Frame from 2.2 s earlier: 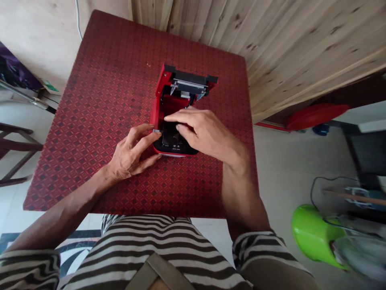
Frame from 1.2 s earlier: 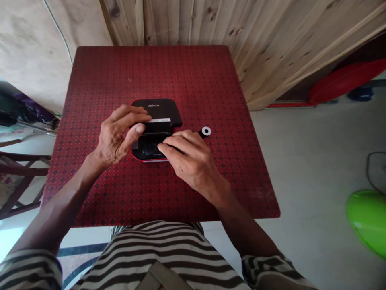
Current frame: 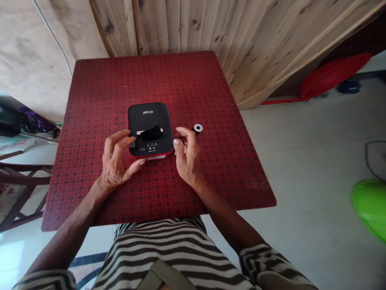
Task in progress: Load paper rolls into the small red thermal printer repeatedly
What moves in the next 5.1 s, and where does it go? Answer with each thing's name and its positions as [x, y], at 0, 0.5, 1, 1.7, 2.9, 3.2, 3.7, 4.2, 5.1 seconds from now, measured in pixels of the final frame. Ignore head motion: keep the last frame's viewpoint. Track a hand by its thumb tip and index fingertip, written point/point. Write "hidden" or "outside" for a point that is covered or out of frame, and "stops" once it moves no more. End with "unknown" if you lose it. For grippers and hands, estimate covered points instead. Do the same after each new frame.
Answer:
red and black thermal printer with hinged lid: [151, 130] [151, 130] [151, 128] [152, 130] [148, 119] [149, 119] [151, 124] stops
black paper roll with white core: hidden hidden hidden [151, 130] [149, 123] [149, 124] [169, 168] [166, 182] [166, 182]
black paper roll with white core: [197, 129] [197, 129] [197, 129] [197, 129] [197, 129] [197, 129] [197, 129] [197, 129] [181, 122]
right hand: [177, 140]/[176, 130] [177, 144]/[169, 136] [176, 143]/[169, 136] [177, 143]/[169, 135] [152, 123]/[146, 120] [152, 125]/[145, 123] [164, 179]/[161, 165] [173, 187]/[171, 169] [179, 138]/[169, 120]

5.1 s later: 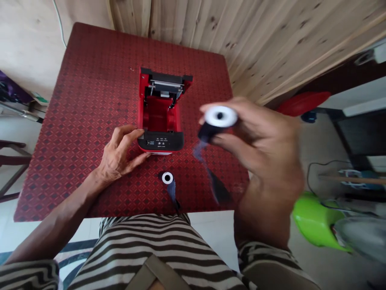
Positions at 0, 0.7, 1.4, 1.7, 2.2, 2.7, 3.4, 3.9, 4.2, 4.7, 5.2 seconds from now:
red and black thermal printer with hinged lid: [162, 114] [161, 108] [163, 111] [162, 113] [162, 119] [161, 120] [158, 122] [159, 122] [159, 122] [160, 117] [160, 110]
black paper roll with white core: [218, 120] [160, 121] [158, 123] [159, 124] hidden hidden hidden hidden hidden [159, 123] [158, 119]
left hand: [149, 154]/[144, 130] [150, 154]/[145, 130] [142, 114]/[133, 76] [150, 83]/[154, 69] [148, 139]/[155, 122] [150, 160]/[153, 125] [146, 153]/[144, 131] [146, 154]/[143, 131] [146, 153]/[144, 132] [148, 153]/[140, 133] [147, 154]/[142, 131]
right hand: [204, 137]/[198, 114] [161, 122]/[155, 122] [160, 135]/[157, 141] [163, 139]/[156, 143] [162, 140]/[154, 142] [160, 140]/[154, 143] [178, 133]/[175, 139] [178, 133]/[176, 140] [178, 133]/[176, 140] [178, 133]/[175, 140] [156, 122]/[151, 120]

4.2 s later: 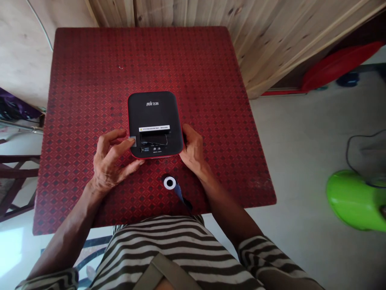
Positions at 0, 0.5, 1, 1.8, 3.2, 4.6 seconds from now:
red and black thermal printer with hinged lid: [154, 124] [154, 119] [151, 113] [154, 116] [155, 114] [156, 110]
black paper roll with white core: [169, 183] [169, 183] [169, 183] [169, 183] [181, 172] [153, 131]
black paper roll with white core: hidden [152, 126] [152, 121] [201, 106] [204, 121] [204, 121]
right hand: [177, 132]/[176, 140] [177, 132]/[175, 139] [150, 124]/[146, 122] [194, 117]/[195, 104] [174, 184]/[160, 166] [148, 137]/[140, 129]

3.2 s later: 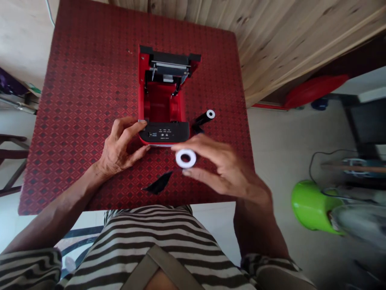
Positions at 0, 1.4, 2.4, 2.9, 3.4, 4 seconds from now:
red and black thermal printer with hinged lid: [164, 101] [165, 97] [167, 108] [165, 110] [164, 113] [162, 113]
black paper roll with white core: [186, 159] [161, 117] hidden hidden hidden hidden
left hand: [148, 148]/[144, 123] [149, 149]/[146, 122] [152, 124]/[161, 108] [158, 154]/[161, 115] [152, 153]/[149, 118] [149, 147]/[144, 124]
right hand: [178, 169]/[167, 151] [157, 122]/[149, 114] [171, 128]/[160, 131] [168, 131]/[161, 130] [193, 128]/[189, 121] [189, 127]/[176, 130]

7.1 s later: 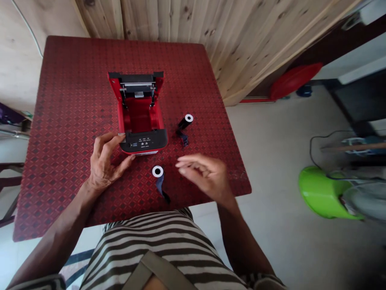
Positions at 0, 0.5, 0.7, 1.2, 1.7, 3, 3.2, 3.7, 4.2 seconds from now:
red and black thermal printer with hinged lid: [140, 114] [139, 114] [141, 116] [140, 112] [138, 112] [142, 120] [142, 120] [142, 121] [142, 123]
black paper roll with white core: [186, 121] [186, 120] [192, 118] [141, 121] [143, 124] hidden hidden hidden hidden
left hand: [134, 156]/[124, 135] [134, 156]/[124, 134] [135, 156]/[125, 135] [136, 157]/[125, 137] [136, 158]/[125, 136] [134, 146]/[139, 121] [138, 156]/[140, 121] [139, 162]/[138, 124] [135, 155]/[126, 138]
right hand: [178, 167]/[176, 157] [183, 128]/[182, 117] [188, 125]/[187, 115] [143, 125]/[140, 124] [143, 124]/[141, 128] [148, 139]/[143, 139] [147, 139]/[142, 139] [148, 144]/[142, 135] [165, 127]/[159, 133]

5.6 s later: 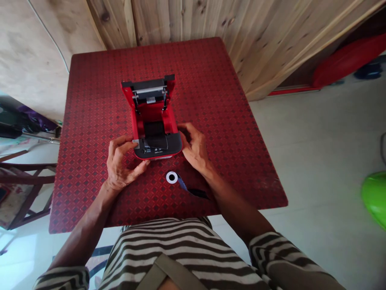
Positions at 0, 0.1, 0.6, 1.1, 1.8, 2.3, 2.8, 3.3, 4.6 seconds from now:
black paper roll with white core: [172, 177] [172, 177] [172, 177] [172, 177] [172, 177] [173, 180] [153, 127] [156, 128] [153, 134]
black paper roll with white core: [154, 129] [154, 129] [153, 127] [201, 105] [195, 123] stops
left hand: [149, 160]/[137, 144] [148, 160]/[137, 144] [149, 161]/[139, 145] [149, 161]/[138, 145] [149, 161]/[139, 144] [149, 162]/[138, 144] [150, 163]/[140, 145] [150, 162]/[139, 145] [138, 96]/[140, 83]
right hand: [180, 131]/[174, 131] [185, 126]/[179, 125] [153, 125]/[151, 127] [193, 113]/[196, 104] [201, 149]/[200, 147] [171, 187]/[161, 177] [159, 128]/[151, 129] [159, 129]/[155, 130] [159, 147]/[158, 149]

